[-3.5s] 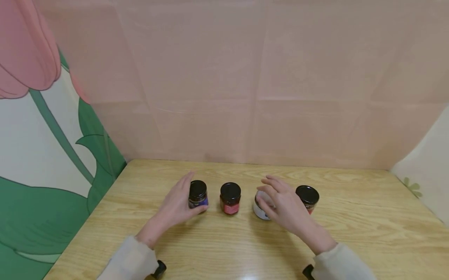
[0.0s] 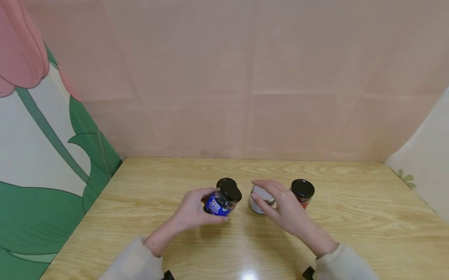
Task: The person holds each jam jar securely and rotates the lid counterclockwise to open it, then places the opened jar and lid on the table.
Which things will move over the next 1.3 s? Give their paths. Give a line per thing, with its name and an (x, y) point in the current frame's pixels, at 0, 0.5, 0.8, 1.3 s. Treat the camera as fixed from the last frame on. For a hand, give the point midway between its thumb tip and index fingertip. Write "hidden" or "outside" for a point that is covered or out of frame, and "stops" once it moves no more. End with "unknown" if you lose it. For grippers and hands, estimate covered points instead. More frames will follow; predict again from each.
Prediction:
glass jam jar with blue label: (220, 204) (231, 206) (235, 207) (241, 208)
black jar lid with white lining: (231, 193) (243, 194) (248, 195) (253, 196)
left hand: (234, 207) (245, 211) (248, 211) (254, 216)
right hand: (261, 190) (258, 194) stops

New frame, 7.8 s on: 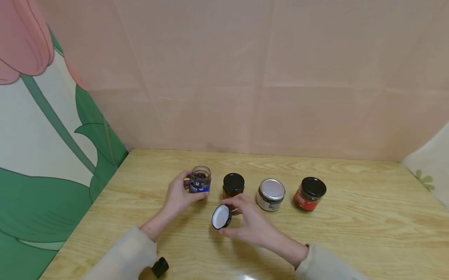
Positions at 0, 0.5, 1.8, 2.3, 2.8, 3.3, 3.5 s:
black jar lid with white lining: (222, 216) (213, 222) (203, 225) stops
left hand: (210, 184) (209, 185) (207, 190) (207, 189) (204, 181) (212, 178) (217, 178)
right hand: (228, 219) (222, 224) (212, 230) (211, 229) (220, 225) (234, 218) (241, 215)

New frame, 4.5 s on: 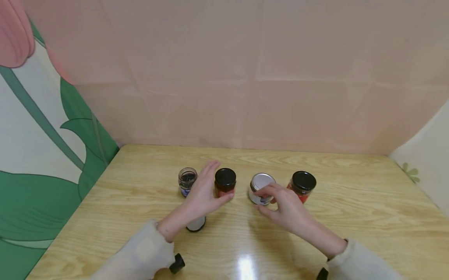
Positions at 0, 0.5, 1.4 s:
left hand: (234, 178) (236, 179) (235, 187)

